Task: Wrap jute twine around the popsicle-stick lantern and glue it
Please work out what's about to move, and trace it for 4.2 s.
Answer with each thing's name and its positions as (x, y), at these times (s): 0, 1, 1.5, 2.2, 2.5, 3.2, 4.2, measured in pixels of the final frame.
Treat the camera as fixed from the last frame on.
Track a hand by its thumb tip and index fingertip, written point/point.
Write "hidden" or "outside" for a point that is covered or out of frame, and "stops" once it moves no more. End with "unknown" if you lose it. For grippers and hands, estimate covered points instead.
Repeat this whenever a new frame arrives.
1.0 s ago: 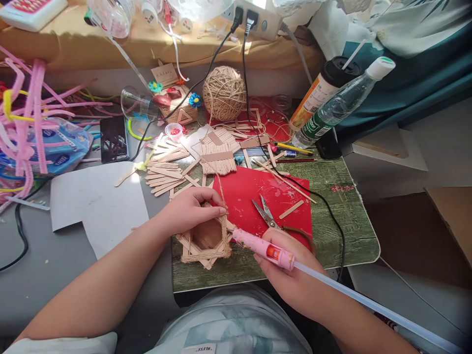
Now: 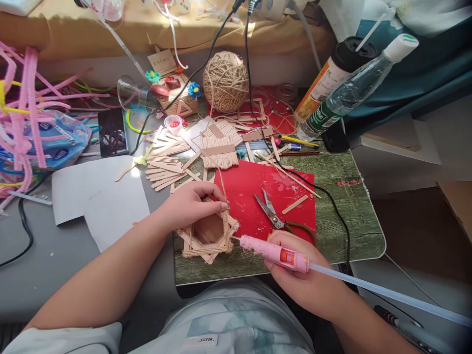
pink hot glue gun: (274, 253) (270, 243) (270, 244) (270, 244) (270, 243) (272, 246) (275, 249)
right hand: (270, 263)/(272, 266) (253, 258)/(245, 243) (253, 257)/(248, 244) (255, 258)/(244, 244) (254, 255)/(244, 244) (259, 258)/(264, 259) (259, 259)/(262, 259)

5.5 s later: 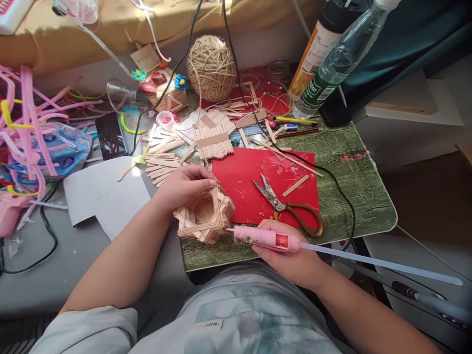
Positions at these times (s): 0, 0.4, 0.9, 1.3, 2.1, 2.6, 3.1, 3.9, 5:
right hand: (253, 244)/(257, 246) (252, 242)/(252, 243) (250, 243)/(264, 249) (249, 242)/(259, 247) (256, 249)/(264, 251) (254, 245)/(268, 251) (252, 242)/(272, 251) (253, 246)/(262, 248) (251, 246)/(267, 249)

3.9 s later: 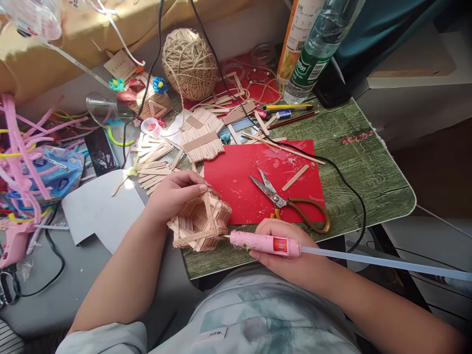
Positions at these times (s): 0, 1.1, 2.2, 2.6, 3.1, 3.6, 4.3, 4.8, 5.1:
pink hot glue gun: (265, 244) (269, 243) (265, 241) (267, 240) (284, 234) (252, 218) (290, 221) (301, 206) (296, 205)
right hand: (251, 251)/(262, 252) (251, 250)/(267, 252) (255, 245)/(272, 251) (255, 245)/(272, 252) (258, 249)/(261, 233) (217, 243)/(236, 216) (255, 225)/(263, 220) (270, 209)/(274, 212) (263, 214)/(272, 210)

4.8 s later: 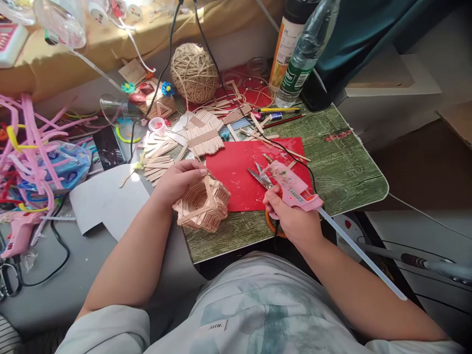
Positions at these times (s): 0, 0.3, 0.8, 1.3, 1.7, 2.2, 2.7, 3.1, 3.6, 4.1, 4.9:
popsicle-stick lantern: (201, 204) (205, 206) (203, 206) (211, 212) (216, 205) (219, 199) (221, 193) (221, 195) (220, 195) (219, 196) (215, 201)
pink hot glue gun: (292, 186) (289, 186) (296, 174) (280, 177) (267, 187) (263, 191) (264, 190) (265, 188) (266, 189) (289, 148) (286, 157)
jute twine strand: (197, 157) (198, 158) (197, 158) (206, 169) (198, 167) (197, 170) (198, 168) (199, 168) (200, 168) stops
left hand: (207, 172)/(203, 172) (210, 177)/(206, 176) (208, 176)/(203, 177) (218, 203)/(225, 198) (221, 201)/(222, 197) (217, 198)/(223, 198) (217, 192)/(226, 193) (217, 194)/(225, 193) (218, 194)/(222, 191) stops
right hand: (266, 189)/(270, 195) (261, 194)/(268, 193) (266, 180)/(271, 184) (258, 191)/(257, 183) (255, 201)/(264, 206) (253, 205)/(258, 209) (253, 206)/(257, 208) (254, 204)/(257, 205) (257, 203)/(258, 202) (278, 160)/(281, 157) (282, 167)/(283, 165)

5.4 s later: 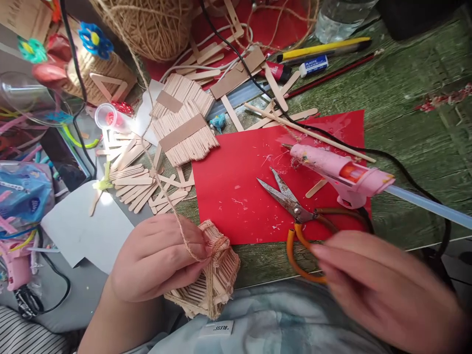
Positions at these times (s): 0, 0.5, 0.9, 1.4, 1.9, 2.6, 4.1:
jute twine strand: (172, 206) (165, 201) (166, 197) (168, 195) (167, 200) (165, 201) (172, 203)
left hand: (204, 254)/(209, 258) (206, 252)/(211, 253) (209, 254)/(218, 253) (208, 254)/(219, 256) (211, 261)/(215, 266) (209, 265)/(212, 266) (216, 271)/(220, 270)
right hand: (307, 268)/(287, 254) (233, 243)/(228, 250) (234, 238)/(225, 246) (233, 231)/(225, 241) (232, 235)/(223, 242) (235, 245)/(225, 251) (232, 241)/(224, 250)

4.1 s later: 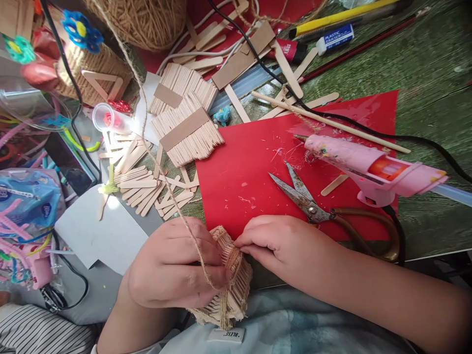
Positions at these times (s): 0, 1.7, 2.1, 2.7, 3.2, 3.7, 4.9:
popsicle-stick lantern: (224, 284) (224, 292) (225, 298) (224, 292) (221, 289) (220, 288) (218, 282)
pink hot glue gun: (371, 167) (371, 167) (371, 167) (370, 166) (429, 283) (305, 272) hidden
jute twine strand: (178, 209) (184, 216) (187, 216) (184, 213) (183, 214) (183, 210) (177, 207)
left hand: (229, 283)/(234, 283) (225, 282)/(230, 283) (222, 278)/(231, 281) (221, 271)/(229, 274) (217, 267)/(224, 269) stops

